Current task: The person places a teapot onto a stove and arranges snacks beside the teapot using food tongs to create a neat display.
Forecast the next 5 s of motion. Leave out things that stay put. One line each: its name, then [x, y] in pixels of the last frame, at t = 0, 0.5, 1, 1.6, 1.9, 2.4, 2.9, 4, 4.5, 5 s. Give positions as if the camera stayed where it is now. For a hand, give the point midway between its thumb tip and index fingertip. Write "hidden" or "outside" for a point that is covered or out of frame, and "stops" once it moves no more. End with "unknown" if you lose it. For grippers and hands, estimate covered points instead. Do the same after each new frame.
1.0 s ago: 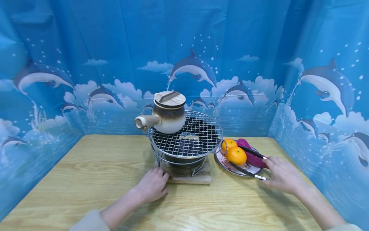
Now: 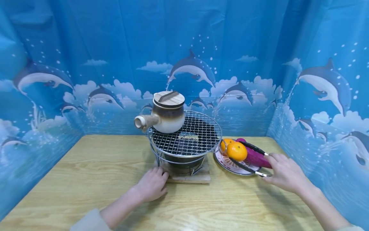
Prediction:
black and steel food tongs: [264, 165] [265, 163] [267, 160] [270, 158] [270, 155] [268, 151] [267, 148] [258, 146] [253, 145] [250, 145]
orange: [237, 151] [238, 148] [240, 146] [241, 143] [242, 140] [240, 135] [238, 132] [227, 131] [221, 130] [216, 131]
right hand: [264, 168] [264, 165] [267, 164] [270, 161] [271, 159] [270, 155] [268, 152] [258, 151] [254, 150] [249, 150]

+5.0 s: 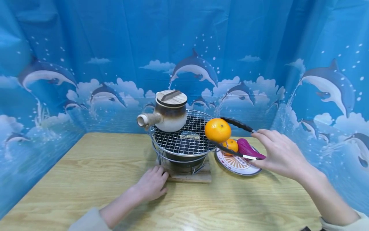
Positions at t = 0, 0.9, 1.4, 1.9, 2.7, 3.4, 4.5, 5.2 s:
black and steel food tongs: [251, 145] [236, 145] [230, 145] [222, 144] [213, 143] [207, 143] stops
orange: [218, 131] [203, 132] [196, 133] [189, 133] [180, 134] [174, 135] stops
right hand: [251, 150] [238, 148] [230, 149] [223, 148] [214, 146] [207, 147] stops

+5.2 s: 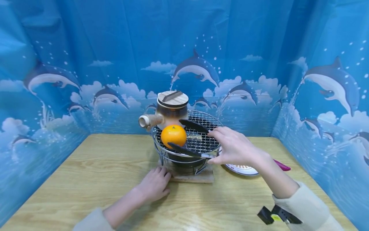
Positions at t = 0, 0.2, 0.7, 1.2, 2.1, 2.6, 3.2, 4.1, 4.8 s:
black and steel food tongs: [208, 144] [211, 145] [221, 149] [236, 153] [253, 157] [264, 156] [267, 153] [260, 157] [253, 156]
right hand: [208, 149] [210, 149] [220, 153] [235, 157] [251, 161] [260, 158] [264, 155] [259, 160] [253, 161]

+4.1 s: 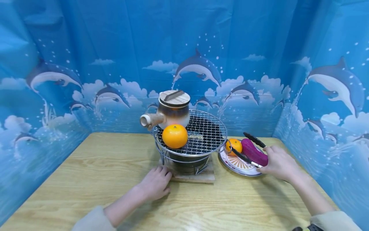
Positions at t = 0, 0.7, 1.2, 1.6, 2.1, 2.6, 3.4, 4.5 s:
black and steel food tongs: [261, 157] [255, 157] [254, 157] [253, 157] [253, 157] [253, 156] [261, 154] [271, 150]
orange: [234, 148] [234, 148] [234, 148] [234, 148] [233, 147] [233, 145] [239, 142] [244, 136]
right hand: [261, 161] [254, 161] [253, 161] [252, 161] [252, 161] [253, 161] [261, 158] [270, 155]

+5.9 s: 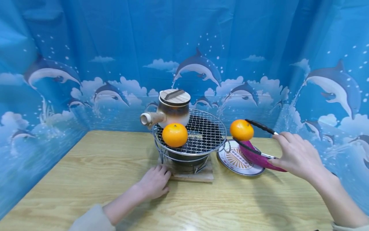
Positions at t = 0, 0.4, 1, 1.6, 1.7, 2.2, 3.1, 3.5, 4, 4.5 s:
black and steel food tongs: [272, 146] [270, 144] [266, 145] [259, 146] [258, 146] [254, 147] [247, 147] [244, 147] stops
orange: [242, 130] [239, 129] [234, 129] [226, 130] [225, 130] [221, 132] [212, 135] [210, 136] stops
right hand: [272, 150] [271, 149] [265, 149] [259, 150] [258, 150] [255, 151] [247, 151] [245, 151] stops

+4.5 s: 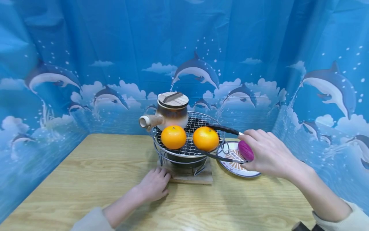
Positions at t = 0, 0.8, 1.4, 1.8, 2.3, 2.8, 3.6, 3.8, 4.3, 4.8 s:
black and steel food tongs: [240, 148] [237, 148] [235, 150] [235, 151] [239, 151] [252, 152] [265, 150] [267, 150] [273, 154] [277, 159]
right hand: [240, 153] [237, 152] [235, 155] [235, 155] [238, 156] [249, 155] [262, 152] [264, 153] [269, 157] [274, 163]

